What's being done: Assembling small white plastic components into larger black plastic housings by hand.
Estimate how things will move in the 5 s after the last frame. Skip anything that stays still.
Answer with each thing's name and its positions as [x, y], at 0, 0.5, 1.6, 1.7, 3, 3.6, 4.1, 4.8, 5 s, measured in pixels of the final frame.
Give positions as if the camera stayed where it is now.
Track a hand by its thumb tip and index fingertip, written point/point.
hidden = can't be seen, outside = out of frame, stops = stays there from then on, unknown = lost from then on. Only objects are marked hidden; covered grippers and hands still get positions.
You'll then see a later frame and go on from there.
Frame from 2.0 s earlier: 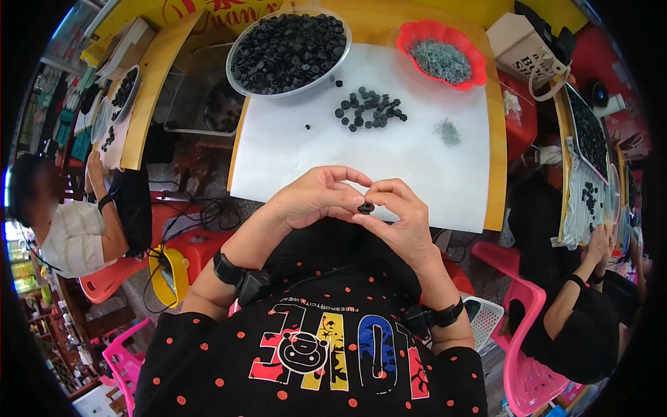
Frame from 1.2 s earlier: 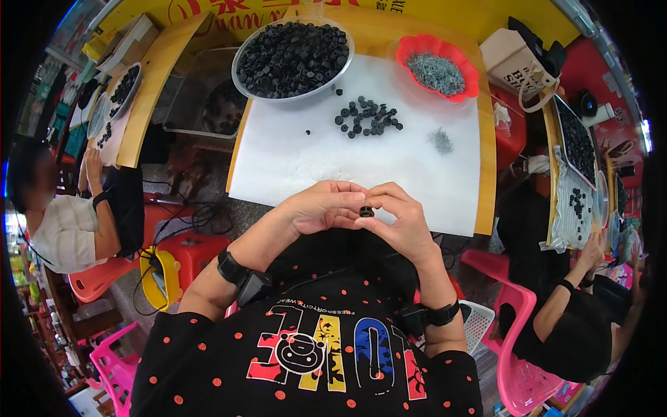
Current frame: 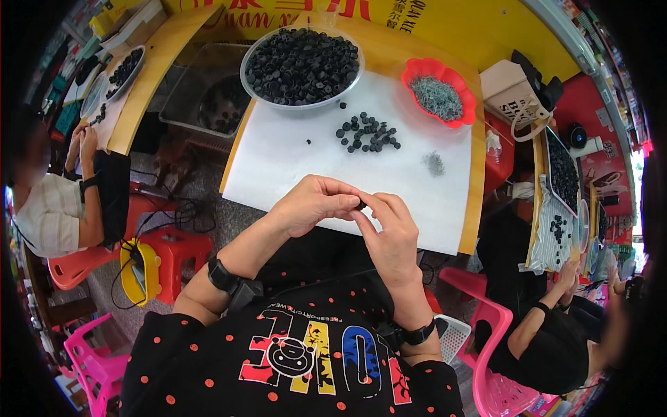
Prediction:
black round plastic housing: [361, 204] [365, 200] [364, 200] [365, 200] [364, 217] [358, 226] [357, 209] [363, 198] [364, 196]
left hand: [354, 197]/[361, 194] [358, 198]/[363, 193] [356, 188]/[365, 193] [357, 188]/[366, 193] [357, 208]/[367, 206] [350, 221]/[360, 217] [347, 204]/[358, 202] [356, 198]/[361, 190] [356, 197]/[362, 187]
right hand: [358, 214]/[363, 194] [364, 207]/[369, 192] [363, 206]/[371, 194] [364, 205]/[372, 194] [359, 223]/[363, 205] [351, 231]/[357, 219] [355, 229]/[371, 198] [362, 208]/[369, 193] [365, 205]/[371, 191]

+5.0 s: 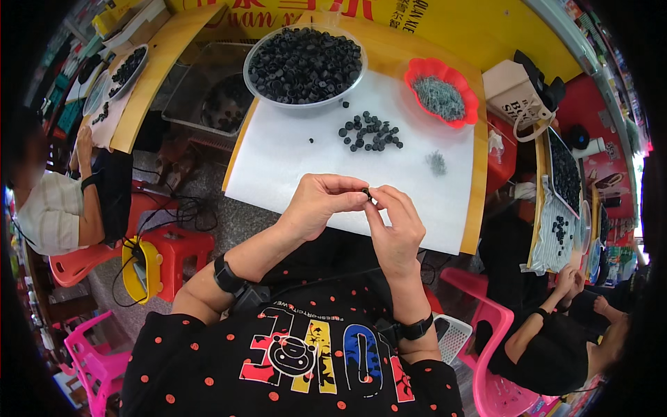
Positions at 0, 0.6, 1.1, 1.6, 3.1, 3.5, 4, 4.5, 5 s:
black round plastic housing: [367, 194] [361, 182] [364, 202] [289, 150] hidden hidden hidden hidden hidden
small black plastic disc: [400, 145] [400, 145] [400, 145] [400, 145] [400, 145] [400, 145] [400, 148] [412, 177] [437, 192]
left hand: [359, 195]/[364, 186] [347, 174]/[357, 168] [356, 195]/[363, 175] [274, 150]/[288, 140] outside [330, 160]/[333, 152] [343, 164]/[344, 162] [384, 177]/[386, 173] [401, 164]/[403, 159]
right hand: [367, 203]/[374, 189] [368, 196]/[371, 171] [361, 211]/[363, 194] [400, 198]/[406, 182] [394, 200]/[396, 195] [398, 201]/[398, 195] [397, 152]/[401, 144] [410, 183]/[411, 172] [430, 195]/[428, 185]

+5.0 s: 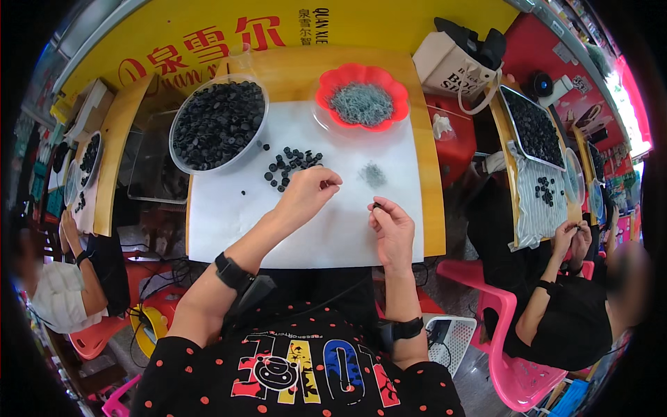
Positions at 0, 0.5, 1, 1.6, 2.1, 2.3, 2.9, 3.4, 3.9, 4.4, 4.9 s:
small black plastic disc: [376, 205] [384, 209] [379, 216] [355, 238] [339, 243] [338, 243] [332, 237] [326, 238] [322, 232] [316, 235] [347, 210]
tiny metal spring: hidden hidden [351, 168] [348, 233] [335, 239] [335, 243] [332, 234] [330, 232] [327, 229] [339, 217] [347, 209]
left hand: [334, 187]/[337, 181] [350, 172]/[353, 167] [345, 169]/[344, 163] [336, 239]/[342, 231] [324, 239]/[331, 233] [325, 242]/[332, 235] [324, 228]/[328, 223] [323, 232]/[328, 229] [314, 221]/[320, 222] [318, 229]/[323, 230] [280, 165]/[288, 158]
right hand: [374, 209]/[371, 198] [381, 212]/[382, 200] [381, 218]/[376, 207] [362, 238]/[354, 223] [344, 245]/[341, 228] [341, 246]/[341, 229] [338, 243]/[340, 225] [333, 243]/[334, 227] [330, 237]/[332, 223] [328, 240]/[329, 225] [349, 213]/[351, 204]

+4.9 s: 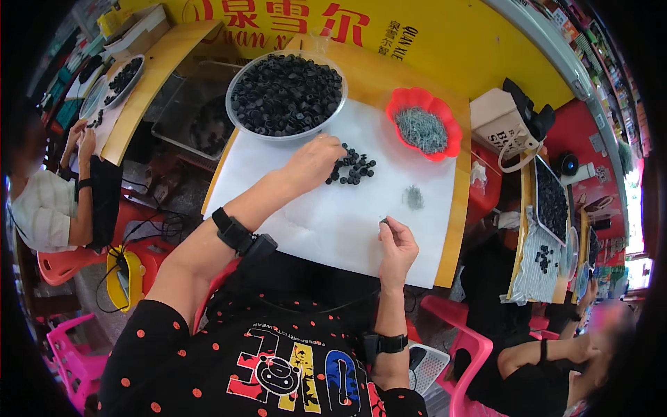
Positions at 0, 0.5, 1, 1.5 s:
black round plastic cap: hidden hidden [341, 166] [349, 186]
left hand: [332, 158]/[341, 154] [346, 159]/[352, 150] [337, 169]/[342, 160] [342, 189]/[347, 183]

